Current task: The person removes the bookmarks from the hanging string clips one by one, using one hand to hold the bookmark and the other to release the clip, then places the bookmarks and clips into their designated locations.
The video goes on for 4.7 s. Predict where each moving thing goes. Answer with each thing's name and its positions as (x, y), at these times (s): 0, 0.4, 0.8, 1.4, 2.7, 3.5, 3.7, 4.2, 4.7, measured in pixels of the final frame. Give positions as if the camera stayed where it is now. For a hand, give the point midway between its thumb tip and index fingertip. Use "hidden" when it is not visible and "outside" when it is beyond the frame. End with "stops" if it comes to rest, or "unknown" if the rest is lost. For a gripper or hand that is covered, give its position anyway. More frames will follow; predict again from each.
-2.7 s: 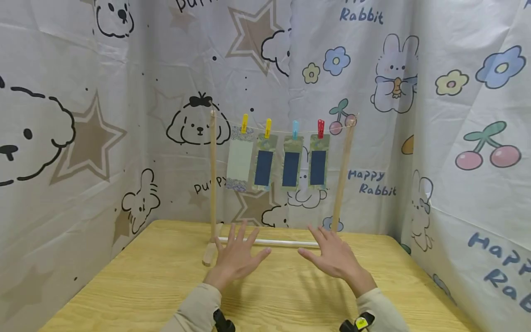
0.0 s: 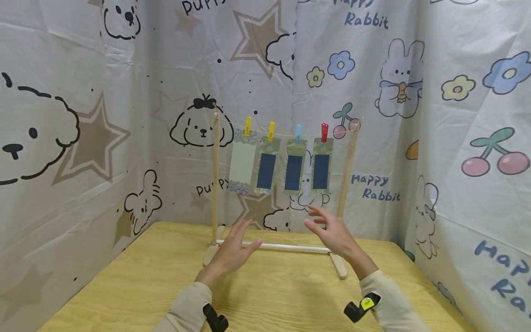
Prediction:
right hand: (304, 211) (309, 204) (305, 197) (303, 188) (302, 173) (296, 174) (295, 174) (292, 169) (286, 163)

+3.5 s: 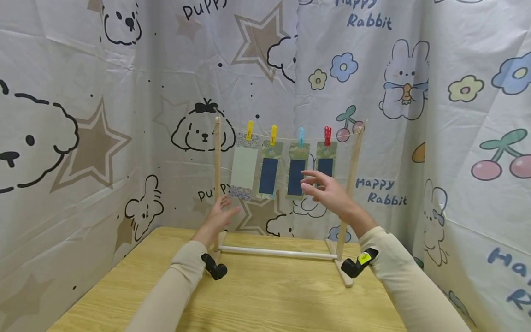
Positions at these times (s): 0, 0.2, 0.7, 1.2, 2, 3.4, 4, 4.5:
right hand: (299, 178) (298, 179) (294, 174) (288, 167) (284, 155) (259, 127) (251, 123) (251, 122)

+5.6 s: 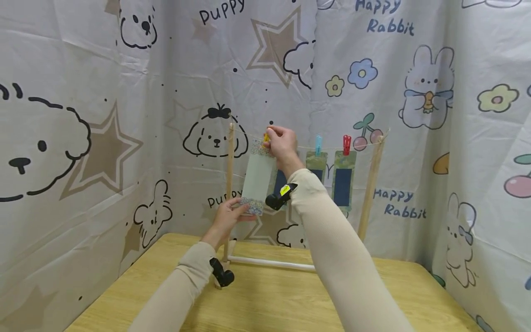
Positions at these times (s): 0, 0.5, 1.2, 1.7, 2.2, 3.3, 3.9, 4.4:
pale green floral bookmark: (258, 178) (258, 178) (256, 178) (256, 179) (255, 179) (255, 185) (255, 188) (253, 196)
yellow clothespin: (267, 138) (269, 134) (270, 124) (266, 133) (264, 138) (273, 155) (279, 163) (284, 165)
left hand: (251, 203) (250, 203) (248, 204) (248, 204) (248, 204) (248, 210) (250, 216) (246, 221)
right hand: (266, 130) (272, 124) (275, 115) (270, 124) (268, 128) (276, 145) (280, 151) (285, 154)

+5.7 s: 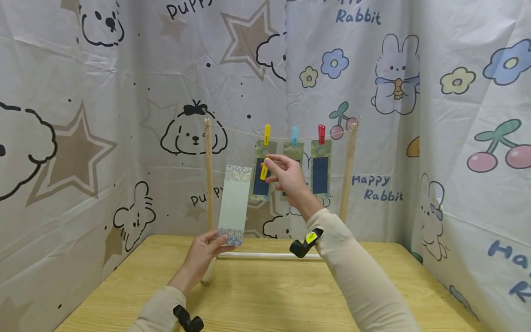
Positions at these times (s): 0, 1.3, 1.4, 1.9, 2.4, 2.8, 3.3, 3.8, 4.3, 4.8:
pale green floral bookmark: (235, 205) (231, 222) (232, 224) (230, 232) (232, 236) (230, 238) (227, 244) (228, 253) (228, 261) (226, 267)
yellow clothespin: (265, 170) (271, 190) (271, 193) (283, 205) (289, 215) (291, 217) (298, 220) (302, 230) (311, 240) (313, 251)
left hand: (228, 237) (224, 247) (224, 250) (223, 256) (224, 261) (221, 265) (217, 275) (214, 280) (215, 286) (216, 287)
right hand: (266, 159) (271, 181) (270, 184) (284, 195) (290, 205) (293, 206) (300, 208) (302, 218) (309, 228) (310, 237)

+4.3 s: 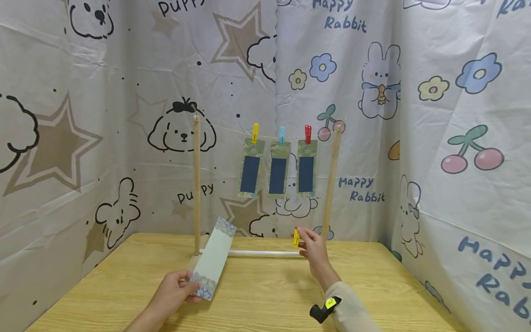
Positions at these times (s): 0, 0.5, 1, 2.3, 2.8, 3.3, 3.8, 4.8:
pale green floral bookmark: (213, 257) (212, 263) (211, 276) (209, 283) stops
yellow clothespin: (296, 237) (298, 248) (294, 257) (294, 264) stops
left hand: (200, 281) (201, 283) (200, 287) (200, 295) (201, 296) stops
right hand: (295, 225) (296, 234) (291, 243) (290, 255) stops

